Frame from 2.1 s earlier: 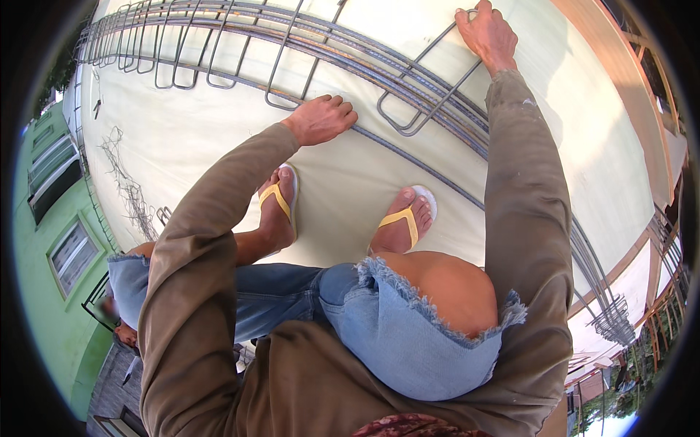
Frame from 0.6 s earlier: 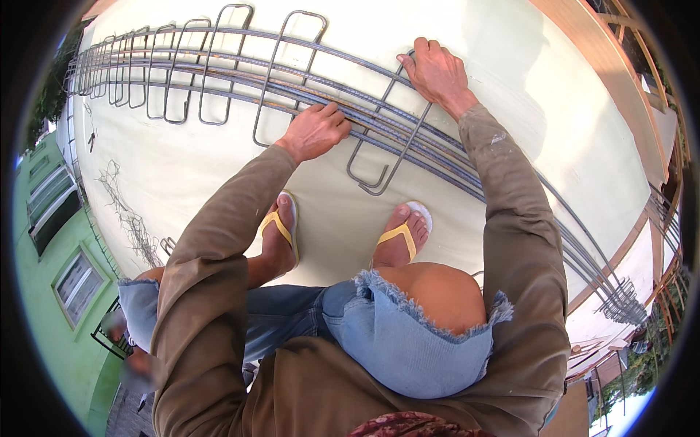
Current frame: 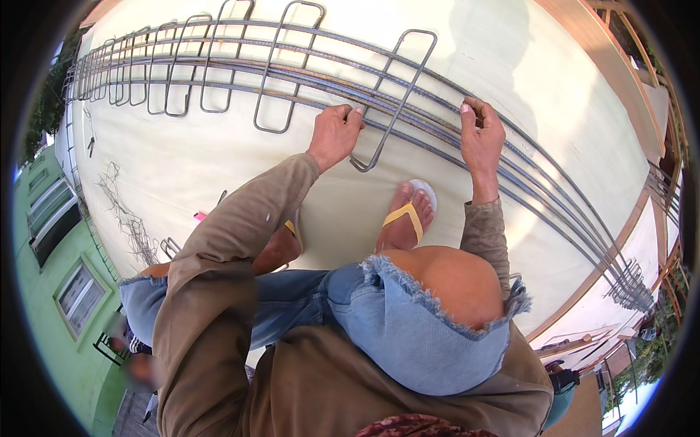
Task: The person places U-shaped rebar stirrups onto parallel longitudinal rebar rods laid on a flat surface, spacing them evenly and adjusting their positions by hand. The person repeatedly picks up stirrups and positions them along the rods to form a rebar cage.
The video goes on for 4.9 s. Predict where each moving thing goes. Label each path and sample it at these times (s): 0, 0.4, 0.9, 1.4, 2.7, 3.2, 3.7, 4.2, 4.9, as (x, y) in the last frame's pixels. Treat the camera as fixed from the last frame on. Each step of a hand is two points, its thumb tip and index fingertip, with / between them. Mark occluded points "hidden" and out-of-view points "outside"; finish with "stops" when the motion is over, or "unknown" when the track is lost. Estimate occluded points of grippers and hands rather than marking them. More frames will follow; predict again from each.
rectangular steel stirrup: (394, 101) (390, 99) (355, 76) stops
rectangular steel stirrup: hidden hidden hidden hidden (493, 291) (530, 196) (459, 185) (437, 204) (466, 179)
bundle of long rebar rods: (377, 96) (382, 92) (436, 112) stops
left hand: (363, 110)/(357, 127) (376, 91)/(365, 107) (338, 63)/(320, 58) (340, 61)/(331, 60) (442, 103)/(432, 101) (460, 156)/(454, 161) (425, 123)/(426, 114) (413, 149)/(414, 143) (460, 147)/(461, 139)
right hand: (465, 105)/(465, 99) (368, 151)/(370, 154) (317, 134)/(325, 136) (319, 143)/(329, 138) (522, 274)/(515, 277) (550, 227)/(544, 203) (517, 234)/(496, 229) (477, 243)/(464, 246) (453, 218)/(445, 221)

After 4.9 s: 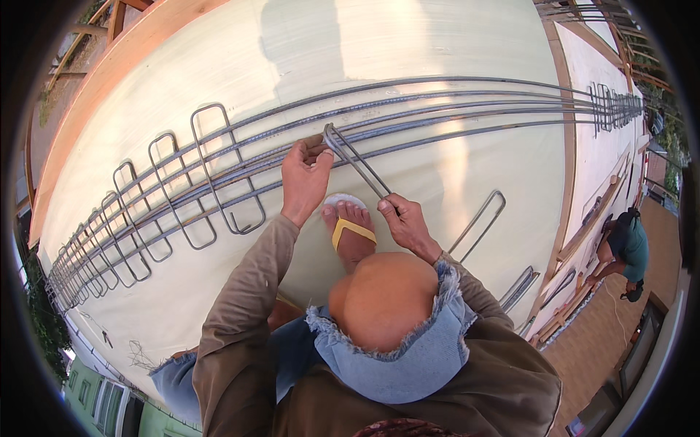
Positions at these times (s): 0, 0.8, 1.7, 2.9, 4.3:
rectangular steel stirrup: (360, 166) (334, 155) (346, 159) (334, 189) (329, 233)
left hand: (327, 150)/(326, 141) (328, 139)/(325, 153) (341, 151)/(344, 163) (285, 126)/(279, 122) (301, 171)/(306, 166)
right hand: (380, 203)/(379, 209) (340, 167)/(342, 174) (365, 171)/(365, 183) (313, 143)/(313, 161) (332, 195)/(330, 204)

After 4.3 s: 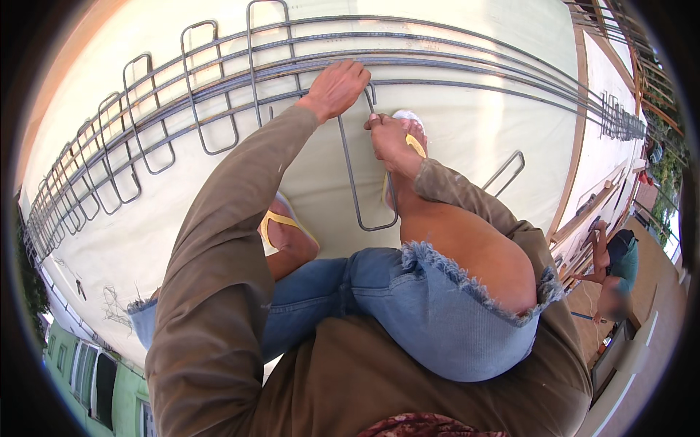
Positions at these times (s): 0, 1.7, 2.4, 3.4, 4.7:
rectangular steel stirrup: (365, 155) (359, 155) (352, 140) (347, 149) (352, 130)
single long rebar rod: (381, 82) (359, 95) (357, 110) (360, 105) (360, 105)
left hand: (352, 84)/(359, 79) (347, 94)/(345, 90) (341, 81)/(329, 81) (327, 149)/(328, 163) (341, 108)/(326, 107)
right hand: (375, 117)/(367, 129) (395, 91)/(393, 85) (391, 106)/(395, 100) (394, 105)/(394, 99) (405, 62)/(408, 57)

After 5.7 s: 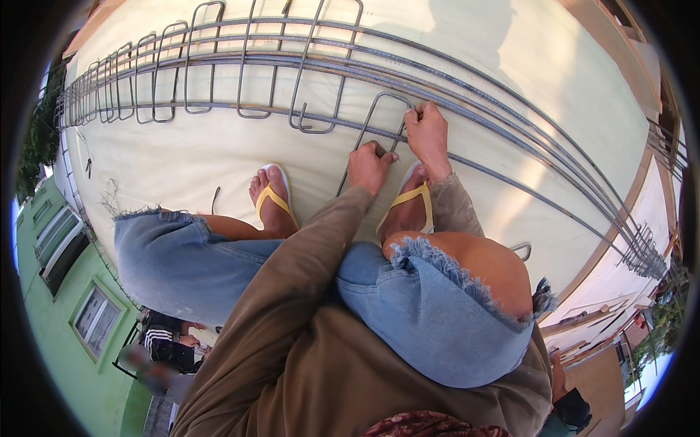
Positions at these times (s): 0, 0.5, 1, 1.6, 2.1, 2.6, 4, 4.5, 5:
bundle of long rebar rods: (410, 76) (410, 76) (408, 77) (411, 83) (413, 87) (412, 87) (434, 90) (431, 86) (427, 86)
left hand: (394, 156)/(381, 159) (389, 131)/(379, 126) (364, 82)/(400, 35) (368, 76)/(380, 63) (369, 78)/(381, 67) (368, 76)/(379, 68) (370, 79)/(377, 64) (369, 76)/(376, 63) (368, 71)/(374, 61)
right hand: (410, 110)/(415, 112) (412, 103)/(416, 108) (410, 102)/(414, 106) (412, 101)/(415, 108) (413, 99)/(418, 106) (412, 97)/(419, 106) (380, 199)/(367, 198) stops

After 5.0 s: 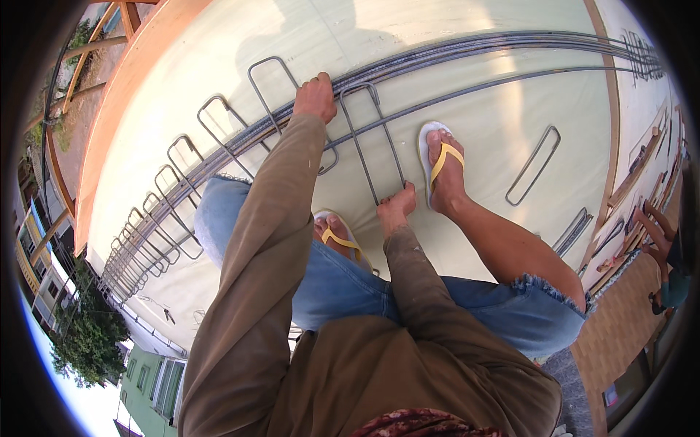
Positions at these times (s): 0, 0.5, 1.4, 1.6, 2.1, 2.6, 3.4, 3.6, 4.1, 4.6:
rectangular steel stirrup: (372, 143) (373, 143) (375, 141) (376, 142) (379, 142) (381, 141) (380, 138) (377, 118) stops
left hand: (324, 97)/(322, 87) (322, 98)/(321, 87) (325, 104)/(322, 85) (324, 102)/(321, 84) (353, 106)/(323, 88) (340, 112)/(326, 86) (327, 98)/(327, 89) (328, 97)/(329, 87) stops
right hand: (409, 182)/(400, 182) (409, 180)/(399, 177) (415, 179)/(406, 179) (415, 180)/(409, 181) (412, 171)/(405, 184) (385, 96)/(396, 93) (372, 81)/(385, 92) (378, 57)/(387, 70) (440, 0)/(444, 13) (396, 176)/(393, 182)

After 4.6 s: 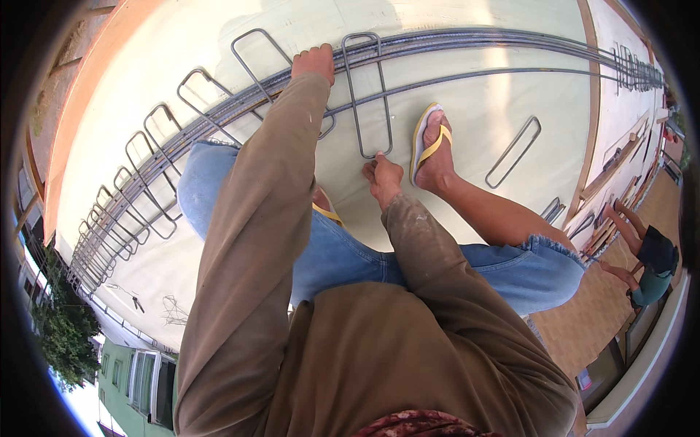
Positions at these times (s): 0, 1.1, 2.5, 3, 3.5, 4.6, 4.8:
rectangular steel stirrup: (367, 95) (369, 94) (364, 80) (365, 82) (368, 78) (354, 74) (359, 65)
left hand: (323, 69)/(322, 59) (321, 68)/(319, 60) (319, 69)/(319, 60) (354, 60)/(340, 62) (357, 47)/(348, 54) (347, 103)/(352, 125) (361, 101)/(367, 121)
right hand: (378, 153)/(374, 159) (385, 142)/(378, 151) (373, 129)/(376, 142) (381, 132)/(378, 144) (383, 130)/(378, 142) (404, 40)/(407, 31) (401, 38)/(402, 30)

